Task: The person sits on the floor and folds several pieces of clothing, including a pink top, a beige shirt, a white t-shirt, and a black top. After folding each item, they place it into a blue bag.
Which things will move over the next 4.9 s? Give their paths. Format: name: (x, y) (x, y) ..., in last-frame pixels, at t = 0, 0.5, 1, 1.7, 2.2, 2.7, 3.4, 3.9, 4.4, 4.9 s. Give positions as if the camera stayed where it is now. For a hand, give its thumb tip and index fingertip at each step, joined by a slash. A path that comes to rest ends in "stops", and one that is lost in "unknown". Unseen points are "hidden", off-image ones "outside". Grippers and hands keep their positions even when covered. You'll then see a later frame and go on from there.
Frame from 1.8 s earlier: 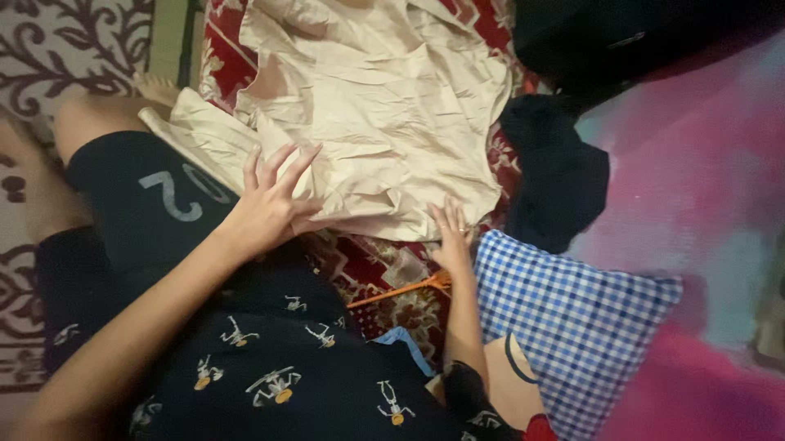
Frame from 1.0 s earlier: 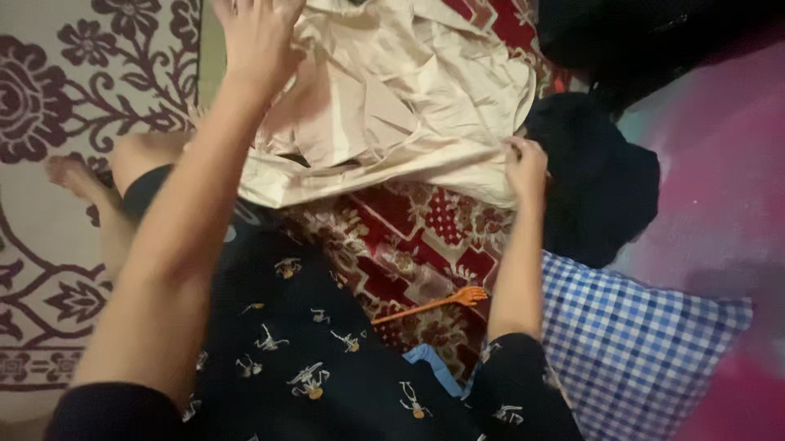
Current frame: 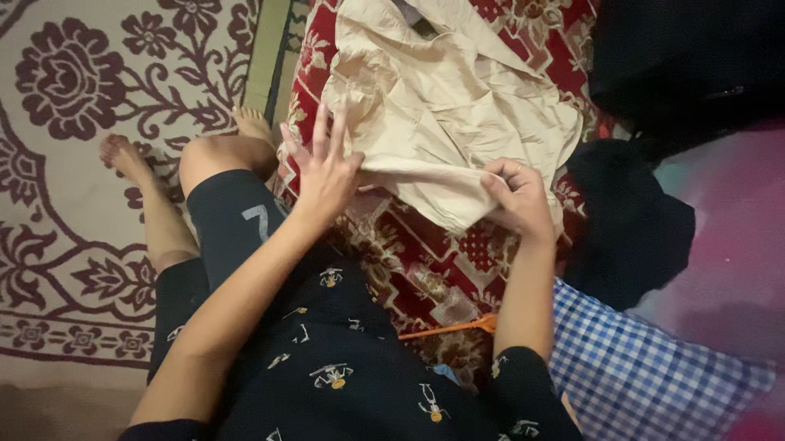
beige shirt: (442, 123) (449, 115) (443, 103) (437, 113) (405, 137) (413, 124) (436, 193) (460, 148) (464, 167) (443, 165)
left hand: (352, 161)/(351, 161) (351, 96)/(356, 84) (381, 148)/(368, 95) (359, 136)/(343, 83) (320, 145)/(294, 104) (281, 137)/(217, 112) (386, 118)/(365, 83) (342, 125)/(353, 83) (427, 171)/(428, 138) (427, 180)/(405, 130)
right hand: (480, 178)/(480, 176) (508, 183)/(515, 174) (508, 94)/(529, 67) (495, 191)/(485, 182) (393, 92)/(414, 63) (327, 107)/(329, 66) (400, 301)/(397, 259) (406, 177)/(447, 159) (522, 202)/(538, 198) (548, 223)/(550, 226)

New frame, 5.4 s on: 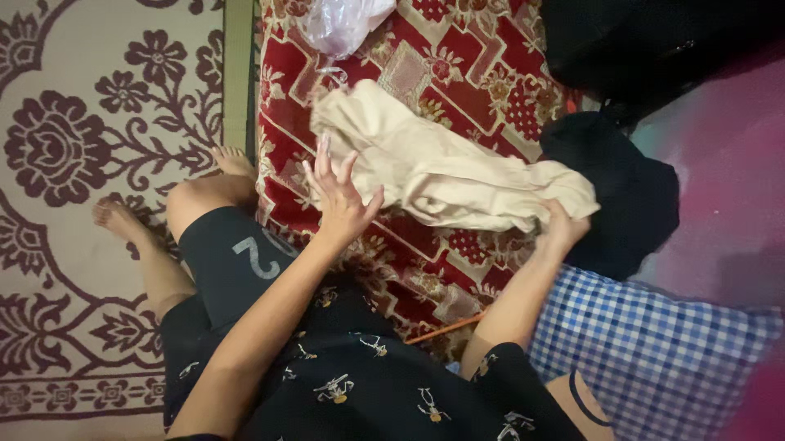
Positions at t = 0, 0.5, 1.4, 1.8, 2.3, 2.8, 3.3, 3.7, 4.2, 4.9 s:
beige shirt: (442, 169) (409, 159) (385, 153) (342, 135) outside hidden hidden hidden hidden outside
left hand: (383, 187)/(354, 152) (345, 158)/(325, 122) (366, 166)/(344, 128) (350, 134)/(327, 78) outside unknown
right hand: (547, 200)/(568, 186) (385, 166)/(373, 141) (436, 171)/(446, 153) (377, 148)/(386, 129) outside unknown

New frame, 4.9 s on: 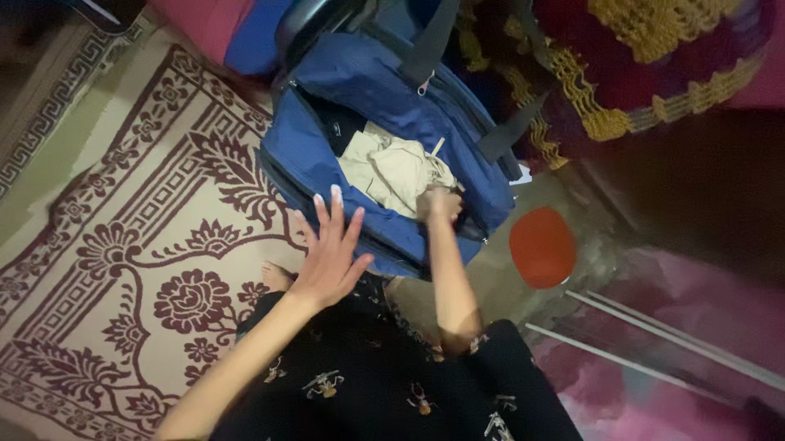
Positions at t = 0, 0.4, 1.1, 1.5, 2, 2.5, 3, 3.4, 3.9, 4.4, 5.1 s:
beige shirt: (395, 169) (391, 169) (247, 340) hidden hidden hidden hidden hidden hidden hidden hidden
left hand: (372, 254)/(357, 205) (351, 247)/(336, 202) (54, 403)/outside outside outside outside outside outside outside outside outside
right hand: (427, 184)/(449, 192) (363, 171)/(401, 136) (62, 376)/outside outside outside outside outside outside outside outside outside

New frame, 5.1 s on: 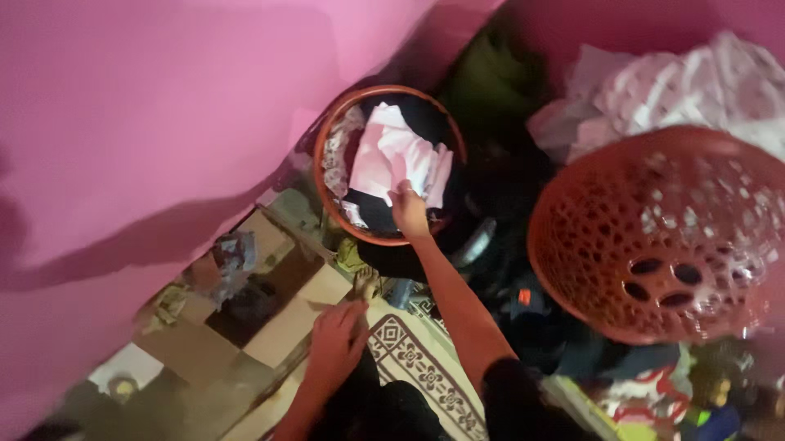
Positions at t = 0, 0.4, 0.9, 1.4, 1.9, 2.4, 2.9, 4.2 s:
white t-shirt with blue print: (392, 153) (475, 373) outside outside outside outside outside outside
left hand: (363, 329)/(362, 303) outside/(424, 424) outside outside outside outside outside outside
right hand: (391, 191)/(399, 188) outside outside outside outside outside outside outside

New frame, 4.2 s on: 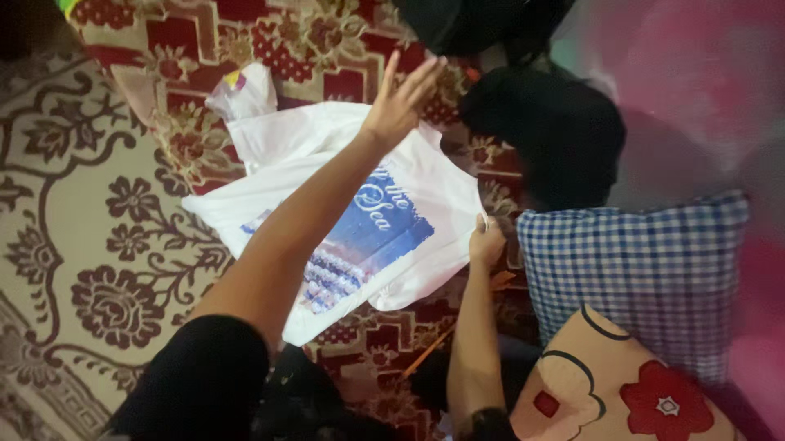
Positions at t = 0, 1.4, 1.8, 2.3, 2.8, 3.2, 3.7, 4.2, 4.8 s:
white t-shirt with blue print: (356, 214) (347, 212) (337, 243) (337, 246) (323, 217) (325, 215) (320, 217) (318, 219) (313, 223)
left hand: (413, 108)/(424, 78) (317, 352)/(253, 341) (290, 351)/(285, 354) (279, 363)/(276, 367) (252, 308)/(232, 300) (300, 300)/(252, 297) (276, 308)/(267, 303) (268, 300)/(268, 302) (223, 269)/(228, 275)
right hand: (481, 214)/(487, 218) (464, 219)/(485, 221) (454, 244)/(458, 236) (452, 260)/(448, 251) (447, 190)/(441, 183) (416, 222)/(420, 210) (412, 226)/(420, 205) (426, 235)/(434, 216) (419, 187)/(415, 179)

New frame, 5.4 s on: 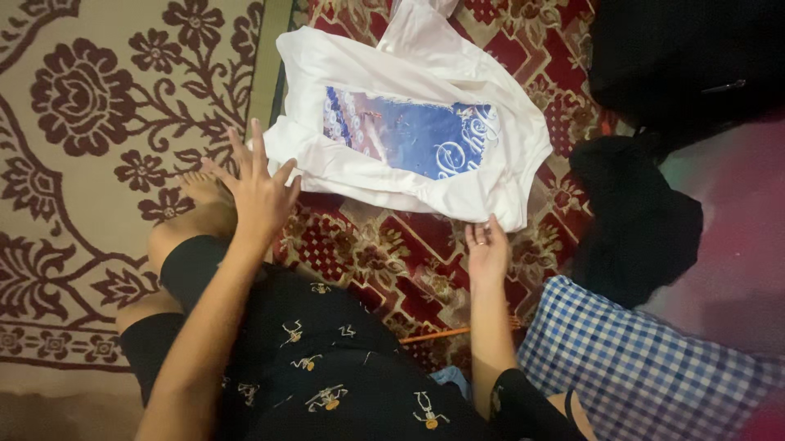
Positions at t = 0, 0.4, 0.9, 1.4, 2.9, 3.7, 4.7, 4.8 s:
white t-shirt with blue print: (411, 132) (411, 132) (411, 132) (408, 131) (390, 154) (389, 155) stops
left hand: (297, 180)/(294, 166) (306, 202)/(306, 181) (308, 209)/(308, 188) (302, 196)/(297, 166) (287, 86)/(286, 29) (292, 60)/(284, 70) (264, 167)/(264, 169) (260, 169)/(260, 172)
right hand: (492, 223)/(494, 222) (456, 209)/(453, 208) (454, 234)/(466, 229) (454, 72)/(493, 39) (393, 207)/(421, 173) (396, 205)/(423, 171) (483, 173)/(499, 165) (479, 178)/(509, 167)

